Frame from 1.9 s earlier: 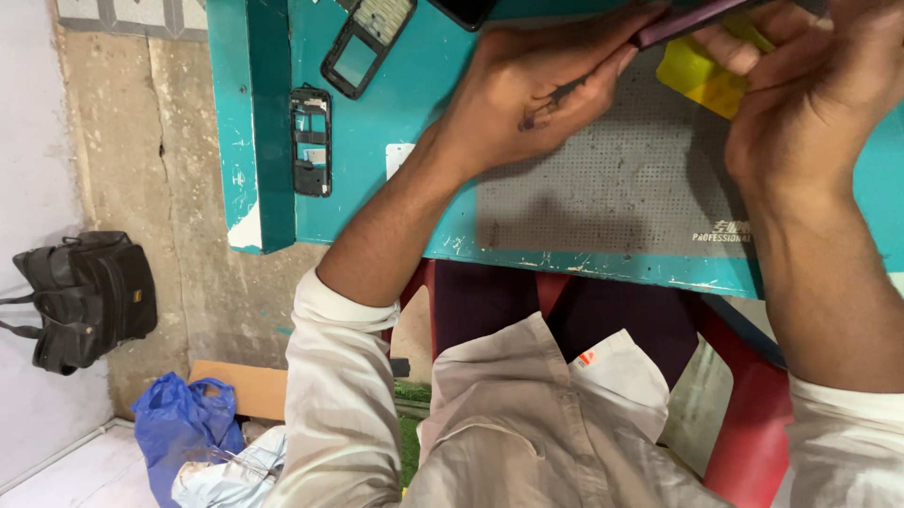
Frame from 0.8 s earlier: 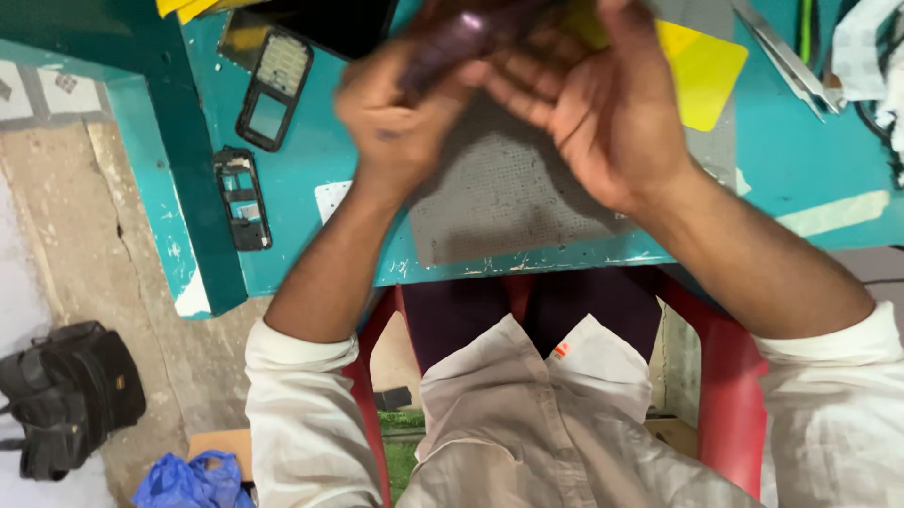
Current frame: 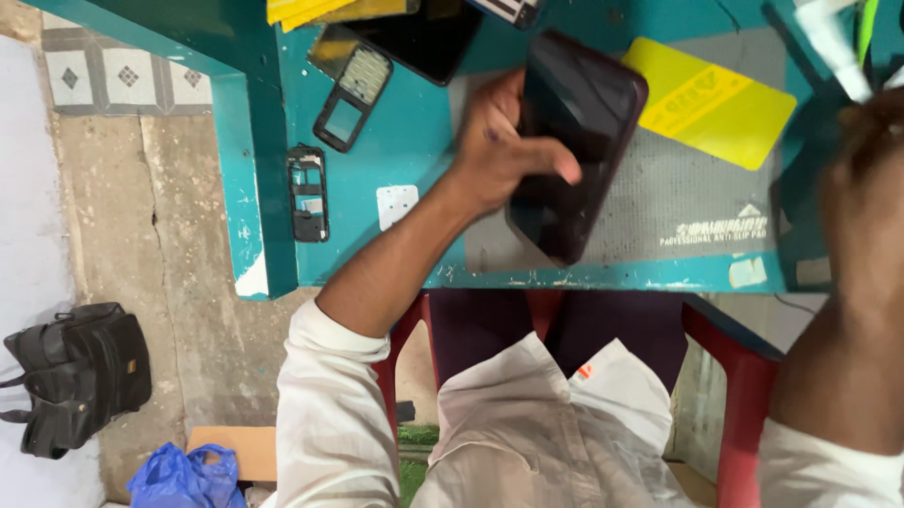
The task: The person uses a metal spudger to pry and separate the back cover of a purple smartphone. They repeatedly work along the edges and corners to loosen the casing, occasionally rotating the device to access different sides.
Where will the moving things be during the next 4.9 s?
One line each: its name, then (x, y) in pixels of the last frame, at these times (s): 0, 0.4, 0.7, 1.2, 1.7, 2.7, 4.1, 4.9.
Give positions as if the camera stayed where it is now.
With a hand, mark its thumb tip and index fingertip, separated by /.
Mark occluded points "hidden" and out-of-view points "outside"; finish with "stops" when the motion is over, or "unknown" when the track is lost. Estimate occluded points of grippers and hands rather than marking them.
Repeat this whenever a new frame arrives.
purple smartphone: (572, 145) (600, 138) (598, 147) (599, 158) (599, 156) (583, 146) (590, 163) (593, 131)
metal tweezers: (836, 54) (849, 188) (842, 217) (767, 301) (757, 287) (842, 228) (744, 304) (702, 186)
left hand: (583, 167)/(584, 93) (611, 181)/(596, 126) (612, 182)/(596, 128) (601, 197)/(594, 140) (604, 201)/(596, 138) (596, 180)/(585, 123) (594, 208)/(594, 138) (607, 162)/(596, 105)
right hand: (877, 164)/(883, 159) (853, 208)/(822, 200) (829, 211)/(851, 208) (726, 255)/(774, 267) (696, 228)/(765, 259) (807, 229)/(872, 196) (700, 268)/(734, 274) (688, 186)/(680, 176)

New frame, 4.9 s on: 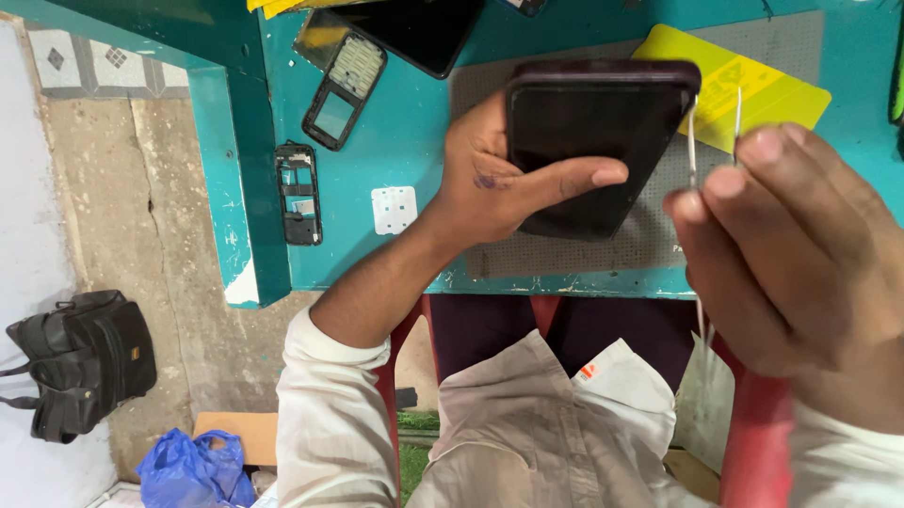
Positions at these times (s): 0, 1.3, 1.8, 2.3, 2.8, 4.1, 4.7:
purple smartphone: (593, 145) (563, 159) (560, 172) (562, 169) (569, 170) (571, 186) (586, 217)
metal tweezers: (709, 233) (706, 282) (744, 305) (744, 301) (757, 304) (789, 315) (789, 307)
left hand: (607, 180)/(597, 117) (438, 123)/(615, 62) (437, 119)/(612, 97) (453, 131)/(621, 95) (471, 125)/(630, 97) (453, 204)/(611, 141) (466, 263)/(628, 192)
right hand: (695, 214)/(686, 208) (675, 197)/(673, 194) (701, 227)/(694, 223) (705, 227)/(702, 213) (702, 215)/(714, 207) (688, 250)/(736, 227) (740, 249)/(753, 242)

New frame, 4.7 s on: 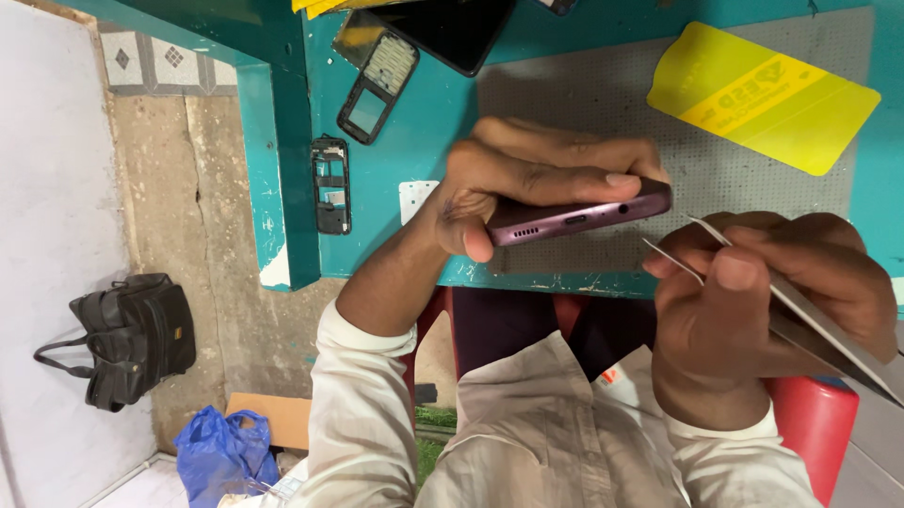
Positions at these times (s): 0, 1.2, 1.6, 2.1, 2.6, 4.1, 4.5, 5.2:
purple smartphone: (576, 212) (504, 129) (540, 131) (553, 122) (604, 125) (610, 129) (638, 115) (633, 109)
metal tweezers: (784, 308) (817, 100) (792, 83) stops
left hand: (457, 252)/(622, 188) (367, 64)/(539, 25) (415, 36)/(606, 92) (500, 61)/(544, 47) (610, 104)/(602, 6) (609, 107)/(591, 12) (640, 173)/(600, 7) (656, 185)/(583, 11)
right hand: (734, 248)/(752, 242) (773, 125)/(821, 138) (663, 200)/(676, 167) (575, 207)/(596, 176) (591, 210)/(627, 156) (606, 210)/(620, 128) (637, 212)/(655, 130) (702, 152)/(718, 109)

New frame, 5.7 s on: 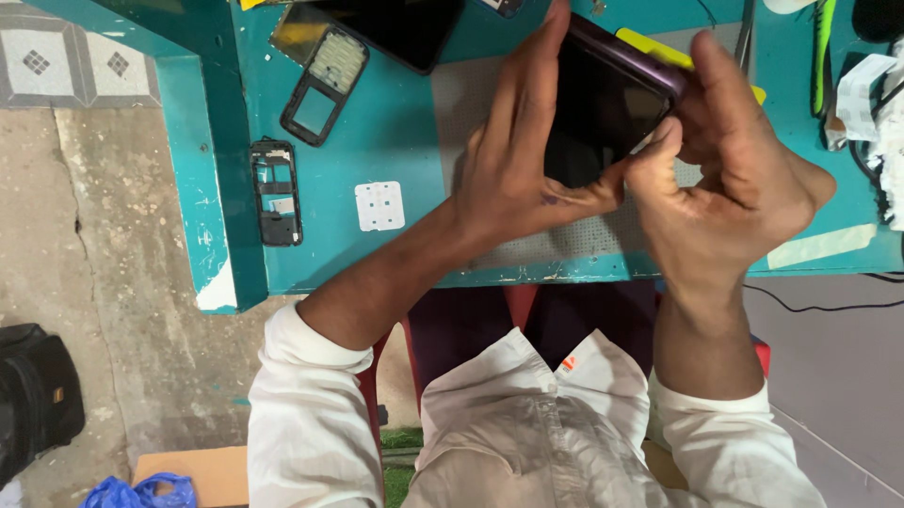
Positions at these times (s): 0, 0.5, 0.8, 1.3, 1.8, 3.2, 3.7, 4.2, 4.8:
purple smartphone: (607, 106) (624, 120) (620, 123) (615, 148) (628, 169) (633, 178) (597, 159) (590, 153) (635, 160)
left hand: (638, 165)/(552, 29) (627, 165)/(569, 49) (616, 168)/(566, 57) (612, 180)/(563, 78) (619, 198)/(589, 99) (604, 205)/(618, 113) (599, 185)/(588, 85) (592, 184)/(582, 84) (607, 181)/(617, 85)
right hand: (667, 118)/(696, 68) (670, 127)/(696, 99) (666, 135)/(688, 109) (677, 159)/(691, 130) (684, 186)/(693, 142) (685, 202)/(690, 161) (780, 177)/(779, 161) (903, 190)/outside (706, 226)/(719, 245)

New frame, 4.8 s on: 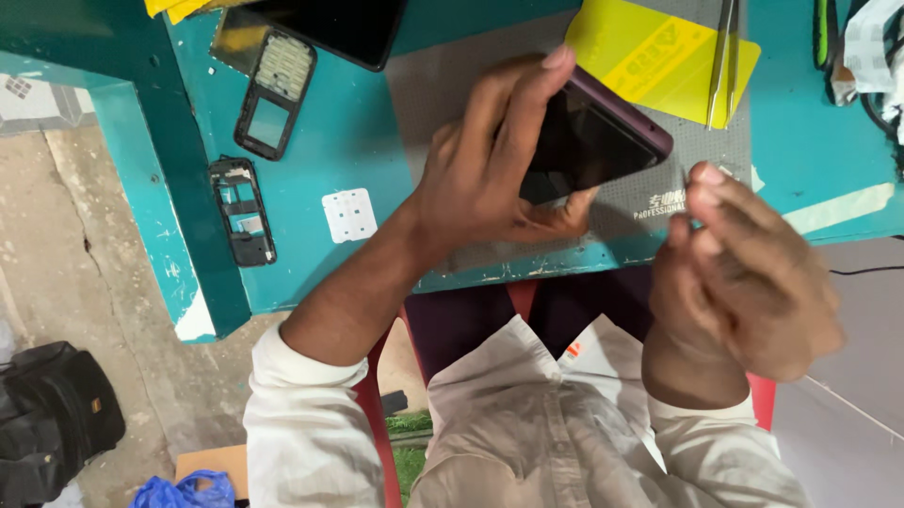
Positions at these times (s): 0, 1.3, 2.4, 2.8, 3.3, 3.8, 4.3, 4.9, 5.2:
purple smartphone: (593, 138) (620, 164) (615, 167) (616, 165) (609, 150) (598, 148) (596, 145) (608, 161) (601, 159)
thin flat metal spudger: (692, 212) (701, 236) (697, 226) (684, 232) (722, 229) (717, 206) (722, 205) (701, 198) (701, 185)
left hand: (575, 160)/(551, 60) (558, 164)/(604, 114) (555, 162)/(587, 131) (572, 166)/(588, 122) (580, 169)/(567, 86) (571, 182)/(558, 82) (568, 179)/(556, 78) (574, 175)/(562, 96) (579, 177)/(559, 94)
right hand: (685, 202)/(702, 222) (701, 242)/(704, 236) (703, 217)/(718, 225) (680, 202)/(701, 239) (710, 214)/(757, 239) (712, 192)/(752, 214) (712, 182)/(729, 196) (691, 190)/(708, 193) (667, 193)/(675, 233)

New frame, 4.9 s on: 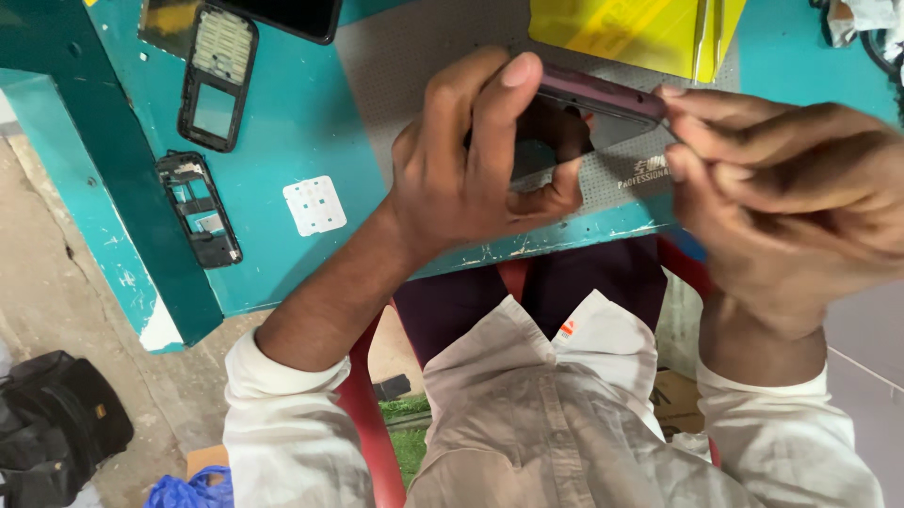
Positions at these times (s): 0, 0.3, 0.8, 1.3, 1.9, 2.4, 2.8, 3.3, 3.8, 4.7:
purple smartphone: (582, 120) (572, 119) (571, 113) (573, 119) (584, 117) (575, 102) (551, 90) (535, 74) (536, 72) (546, 92)
thin flat metal spudger: (695, 152) (693, 138) (673, 144) (674, 190) (660, 188) (724, 198) (676, 155) (638, 140) (632, 142) (690, 138)
left hand: (548, 140)/(518, 47) (553, 141)/(513, 45) (549, 133)/(512, 39) (556, 127)/(517, 36) (595, 136)/(528, 30) (580, 131)/(513, 29) (582, 139)/(478, 22) (586, 141)/outside (587, 132)/outside (588, 132)/(488, 17)
right hand: (684, 145)/(702, 147) (654, 151)/(666, 196) (649, 125)/(679, 208) (649, 163)/(691, 222) (648, 165)/(681, 221) (688, 157)/(736, 199) (644, 135)/(685, 153) (618, 127)/(657, 160) (598, 124)/(653, 165) (647, 106)/(695, 147)

